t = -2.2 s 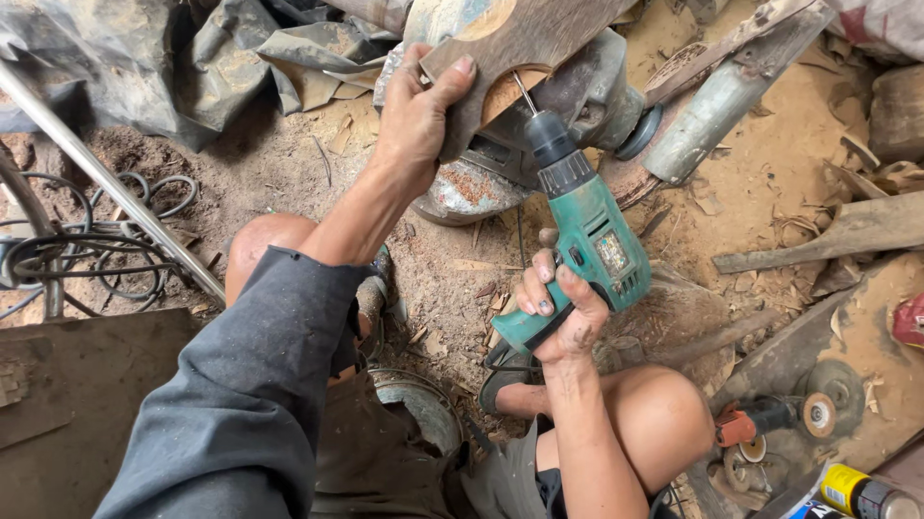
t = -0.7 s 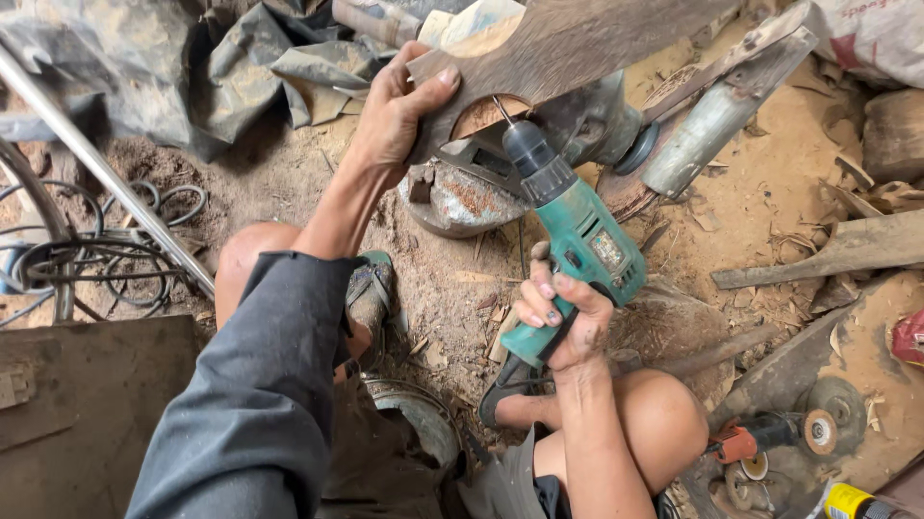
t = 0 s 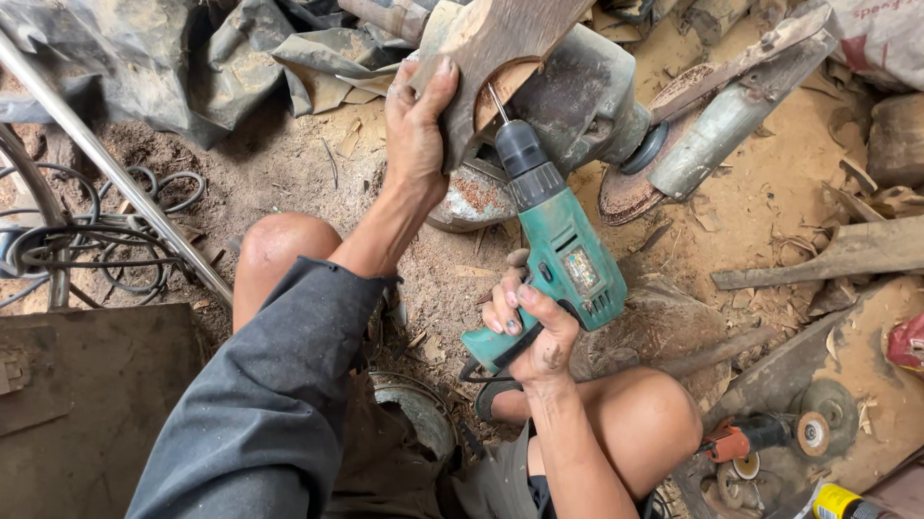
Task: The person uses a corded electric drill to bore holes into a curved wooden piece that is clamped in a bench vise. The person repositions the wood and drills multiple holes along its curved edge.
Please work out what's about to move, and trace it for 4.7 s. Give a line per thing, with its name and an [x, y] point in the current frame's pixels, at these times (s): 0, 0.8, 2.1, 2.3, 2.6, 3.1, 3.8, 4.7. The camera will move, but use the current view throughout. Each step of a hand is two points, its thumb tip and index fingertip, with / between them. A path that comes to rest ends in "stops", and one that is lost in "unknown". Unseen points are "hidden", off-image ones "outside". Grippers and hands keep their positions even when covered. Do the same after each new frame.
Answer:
teal electric drill: [563, 248] [572, 245] [562, 272] [563, 267] [576, 256] [570, 262] [581, 236] [587, 246]
curved wooden piece: [508, 32] [544, 25] [508, 24] [534, 27] [606, 31] [739, 59] [567, 12] [558, 16]
left hand: [446, 71]/[442, 67] [454, 53]/[450, 31] [436, 44]/[436, 40] [456, 60]/[453, 50] [488, 97]/[479, 72] [525, 151]/[513, 102] [472, 81]/[459, 77] [470, 88]/[460, 87]
right hand: [525, 292]/[514, 259] [547, 294]/[528, 259] [525, 316]/[514, 275] [523, 312]/[512, 271] [550, 308]/[530, 270] [569, 304]/[540, 269] [552, 286]/[545, 243] [555, 287]/[546, 242]

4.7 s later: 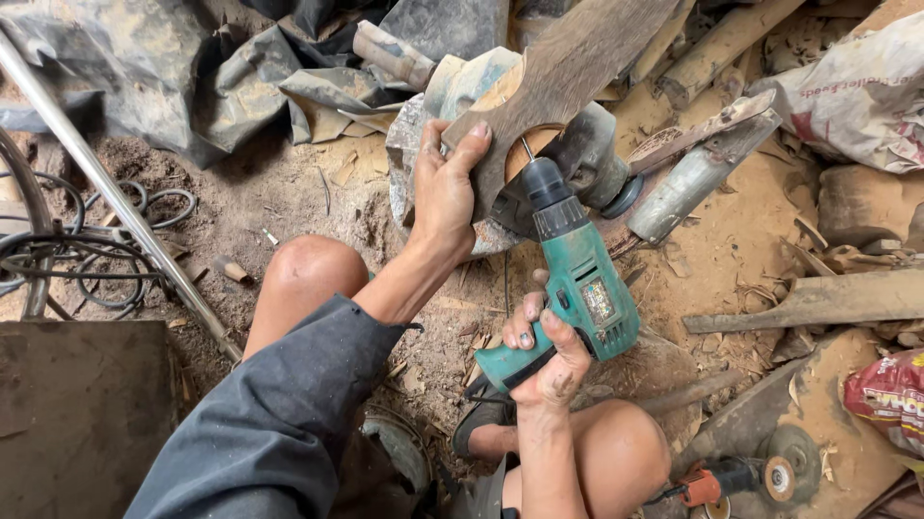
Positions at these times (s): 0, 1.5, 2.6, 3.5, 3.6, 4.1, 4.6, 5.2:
teal electric drill: [580, 278] [557, 280] [568, 271] [643, 308] [643, 312] [637, 307] [615, 315] [576, 310]
curved wooden piece: [566, 69] [542, 75] [535, 77] [514, 73] [508, 80] [594, 79] [568, 89] [533, 88]
left hand: [482, 124]/[471, 122] [471, 112]/[468, 111] [457, 112]/[455, 111] [469, 104]/[448, 56] [480, 120]/[461, 71] [448, 123]/[460, 89] [448, 106]/[447, 95] [453, 74]/[468, 85]
right hand: [549, 315]/[542, 272] [523, 321]/[515, 289] [539, 317]/[526, 286] [598, 347]/[593, 303] [600, 348]/[595, 303] [594, 349]/[588, 305] [570, 355]/[567, 310] [526, 355]/[540, 325]

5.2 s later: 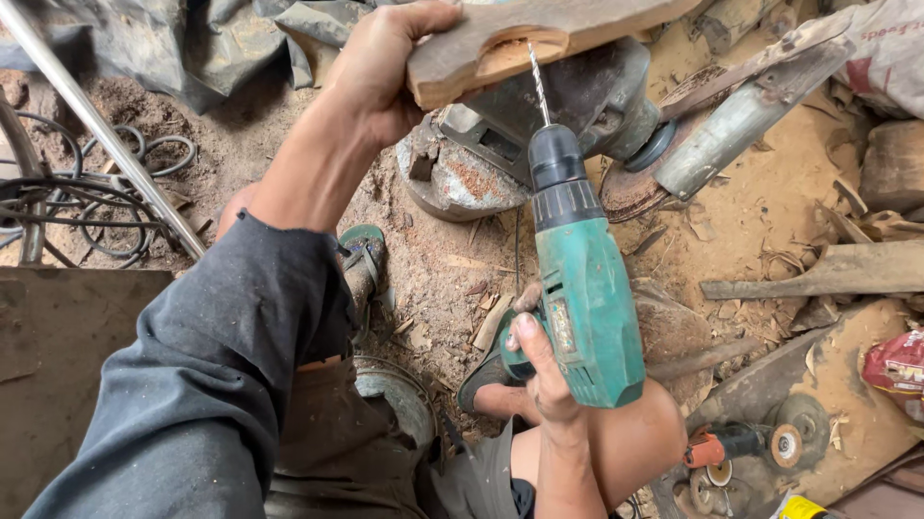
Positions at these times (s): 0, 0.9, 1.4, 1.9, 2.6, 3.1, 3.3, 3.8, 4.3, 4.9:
teal electric drill: [580, 274] [585, 228] [576, 240] [571, 252] [594, 250] [598, 251] [592, 230] [576, 227] [558, 249] [604, 235]
curved wooden piece: [541, 26] [538, 42] [523, 35] [530, 33] [530, 37] [534, 37] [541, 35] [518, 38] [503, 35] [540, 34]
left hand: [451, 8]/[470, 24] [471, 60]/[476, 61] [456, 51]/[461, 62] [456, 40]/[460, 58] [462, 37]/[470, 52] [464, 41]/[470, 51] [474, 43]/[475, 52] [464, 45]/[468, 52] [444, 45]/[455, 57] [468, 57]/[478, 70]
right hand: [526, 320]/[542, 289] [537, 267]/[535, 238] [527, 282]/[526, 249] [525, 292]/[524, 257] [556, 291]/[547, 253] [562, 296]/[549, 257] [562, 278]/[547, 244] [538, 275]/[527, 246] [514, 295]/[513, 265] [563, 284]/[553, 248]

